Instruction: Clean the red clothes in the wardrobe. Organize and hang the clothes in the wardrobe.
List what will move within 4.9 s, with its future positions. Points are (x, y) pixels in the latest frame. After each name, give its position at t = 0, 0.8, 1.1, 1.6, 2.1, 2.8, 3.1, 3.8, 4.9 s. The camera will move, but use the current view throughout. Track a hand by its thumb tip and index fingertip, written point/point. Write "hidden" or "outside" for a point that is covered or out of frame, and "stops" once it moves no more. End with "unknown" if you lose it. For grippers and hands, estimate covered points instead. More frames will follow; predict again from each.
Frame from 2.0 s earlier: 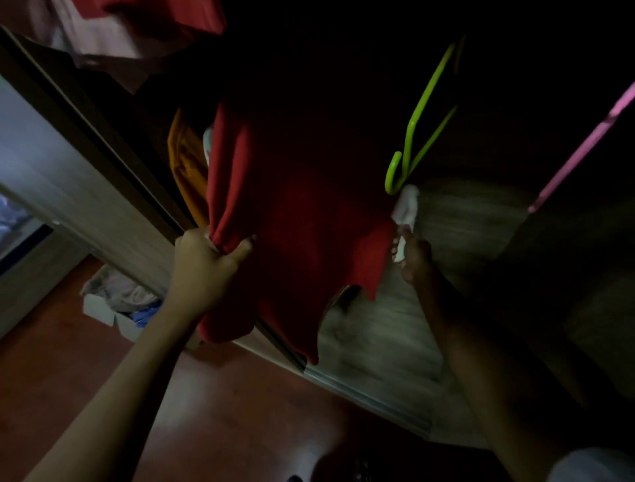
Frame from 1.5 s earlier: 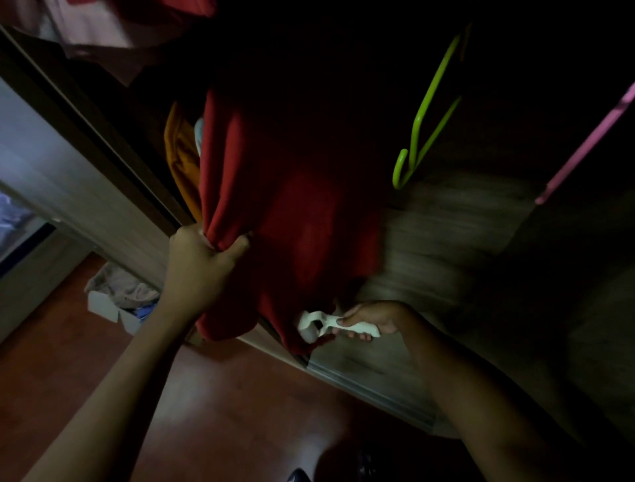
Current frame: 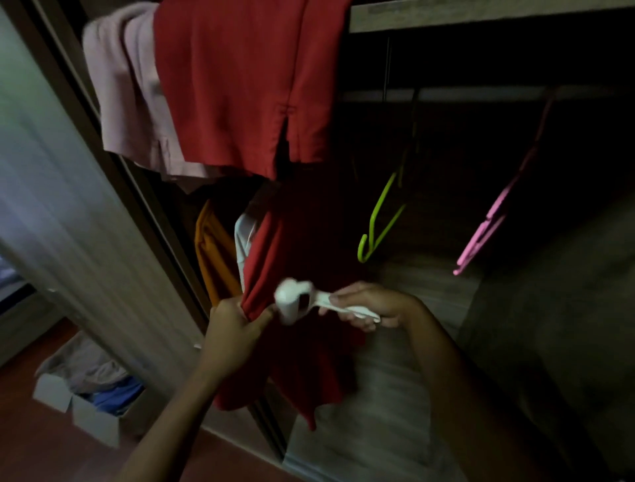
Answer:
white lint roller: (310, 300) (329, 225) (335, 224) (313, 299) (307, 348) (296, 369) (315, 322) outside hidden
plain red shirt: (298, 323) (295, 301) (297, 303) (296, 276) (292, 280) (295, 287) (296, 278) (330, 328) (330, 328)
left hand: (271, 306)/(256, 325) (279, 312)/(264, 331) (272, 312)/(260, 328) (273, 311)/(256, 334) (267, 307)/(256, 326) (250, 290)/(267, 314) (254, 289)/(274, 283) outside unknown
right hand: (331, 295)/(323, 309) (347, 248)/(342, 252) (356, 245)/(351, 249) (327, 299)/(320, 307) (315, 351)/(314, 358) (306, 382)/(305, 379) (322, 338)/(323, 336) outside unknown

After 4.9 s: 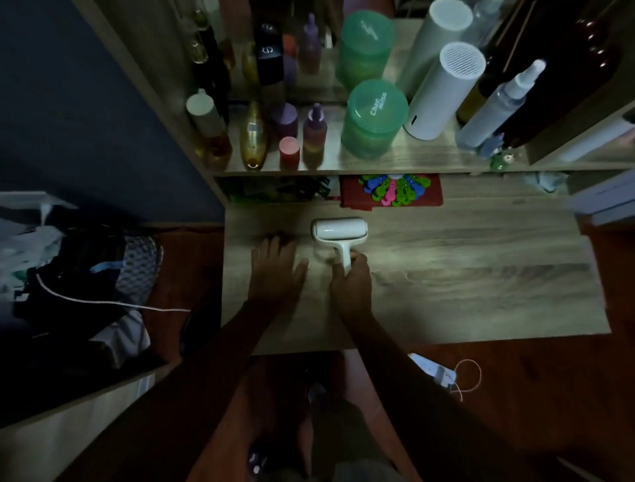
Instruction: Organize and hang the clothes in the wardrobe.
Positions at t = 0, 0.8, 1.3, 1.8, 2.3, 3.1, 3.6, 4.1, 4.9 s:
left hand: (304, 262)/(292, 246) (279, 269)/(261, 248) unknown
right hand: (335, 261)/(344, 258) (316, 264)/(330, 248) unknown

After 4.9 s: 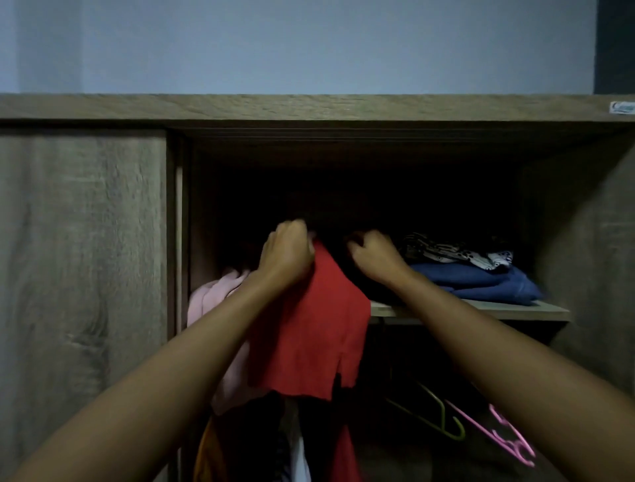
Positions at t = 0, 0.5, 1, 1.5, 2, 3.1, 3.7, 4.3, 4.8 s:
red polo shirt with white trim: (313, 328) (355, 401) (354, 403) (320, 401) (343, 427) outside outside outside outside
green plastic hanger: (429, 409) (429, 409) (429, 409) (429, 409) (429, 409) (429, 409) (429, 409) (429, 409) (389, 383)
left hand: (308, 233)/(302, 238) (356, 347)/(345, 351) (320, 263)/(287, 283) (336, 338)/(339, 312) (317, 315)/(309, 315) (348, 319)/(332, 331) (279, 387)/(274, 412) (339, 386)/(333, 412) (325, 372)/(320, 395)
right hand: (349, 242)/(348, 251) (323, 286)/(346, 289) (327, 326)/(337, 320) (334, 253)/(365, 285) (349, 293)/(349, 294) (364, 407)/(364, 401) (385, 432)/(381, 438) (413, 394)/(418, 401) (402, 381)/(411, 380)

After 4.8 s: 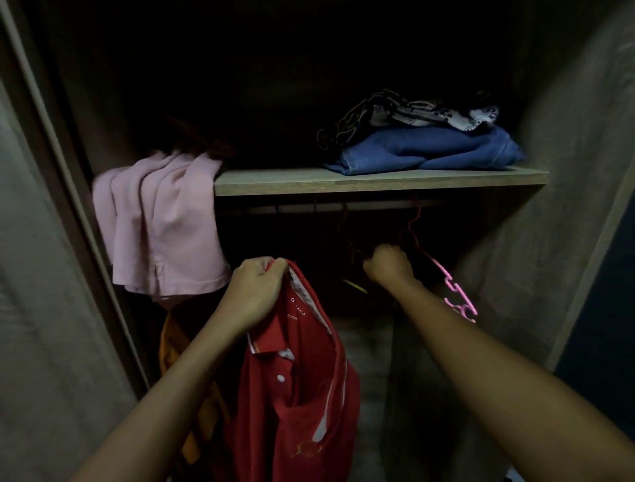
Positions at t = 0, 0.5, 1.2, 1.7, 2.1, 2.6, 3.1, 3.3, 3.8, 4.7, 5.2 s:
red polo shirt with white trim: (293, 388) (271, 443) outside outside hidden hidden hidden hidden hidden outside outside
green plastic hanger: (354, 266) (355, 292) outside hidden hidden hidden hidden hidden hidden hidden outside
left hand: (281, 258)/(276, 280) (276, 268)/(269, 295) (341, 288)/(330, 331) (601, 387)/(570, 409) outside (442, 353)/(468, 395) (496, 431)/outside unknown
right hand: (366, 263)/(376, 262) (381, 292)/(381, 299) outside/(563, 434) unknown

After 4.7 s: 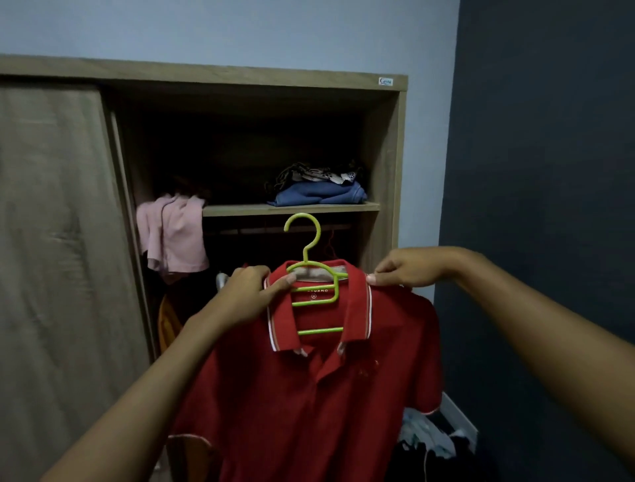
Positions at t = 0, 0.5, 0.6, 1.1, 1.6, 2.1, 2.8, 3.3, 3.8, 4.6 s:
plain red shirt: hidden (256, 343) (256, 343) (256, 342) (250, 337) (260, 335) (245, 353) stops
red polo shirt with white trim: (313, 388) (388, 374) (376, 368) (300, 335) (287, 334) (296, 330) (282, 320) stops
green plastic hanger: (313, 278) (313, 293) (311, 285) (280, 246) (279, 238) (281, 238) hidden hidden hidden hidden
pink polo shirt: (172, 234) (172, 234) (172, 234) (172, 234) (172, 234) (172, 234) (191, 237) (237, 266) (258, 253) (131, 314)
left hand: (295, 271)/(266, 294) (268, 276)/(259, 286) (263, 275)/(255, 285) (256, 275)/(243, 276) (252, 282)/(245, 279) (255, 257)/(245, 257) (214, 205)/(203, 207) (250, 228)/(236, 234) (181, 186)/(195, 219) (134, 244)/(150, 231)
right hand: (366, 276)/(373, 296) (340, 268)/(354, 283) (336, 266)/(346, 280) (291, 261)/(291, 272) (285, 256)/(285, 267) (282, 257)/(288, 265) (227, 185)/(239, 198) (215, 201)/(235, 199) (243, 209)/(248, 204) (214, 212)/(206, 204)

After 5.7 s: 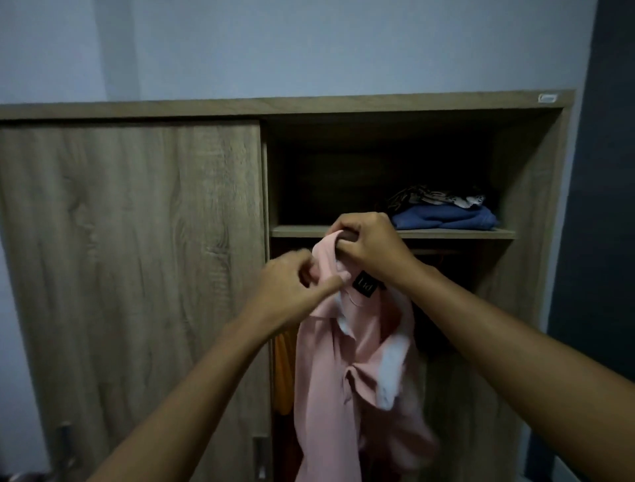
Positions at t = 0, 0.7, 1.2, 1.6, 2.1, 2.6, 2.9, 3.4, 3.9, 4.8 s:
pink polo shirt: (352, 363) (332, 379) (354, 376) (356, 389) (376, 359) (396, 346) (393, 349) (369, 374) (360, 395) (397, 401)
pink plastic hanger: (465, 296) (465, 296) (465, 296) (465, 296) (465, 296) (451, 289) (454, 287) (457, 312) (459, 305) (400, 288)
left hand: (340, 273)/(319, 281) (328, 290)/(295, 278) (297, 280)/(297, 268) (348, 276)/(344, 297) (388, 270)/(384, 288) (395, 269)/(390, 286) (392, 268)/(388, 284) (377, 274)/(373, 295) (379, 274)/(371, 296) (300, 265)/(302, 262)
right hand: (337, 239)/(327, 240) (371, 259)/(357, 255) (393, 260)/(384, 263) (407, 290)/(406, 298) (438, 290)/(443, 288) (448, 292)/(455, 295) (447, 285)/(450, 294) (465, 341)/(462, 347) (503, 281)/(459, 293) (419, 292)/(444, 309)

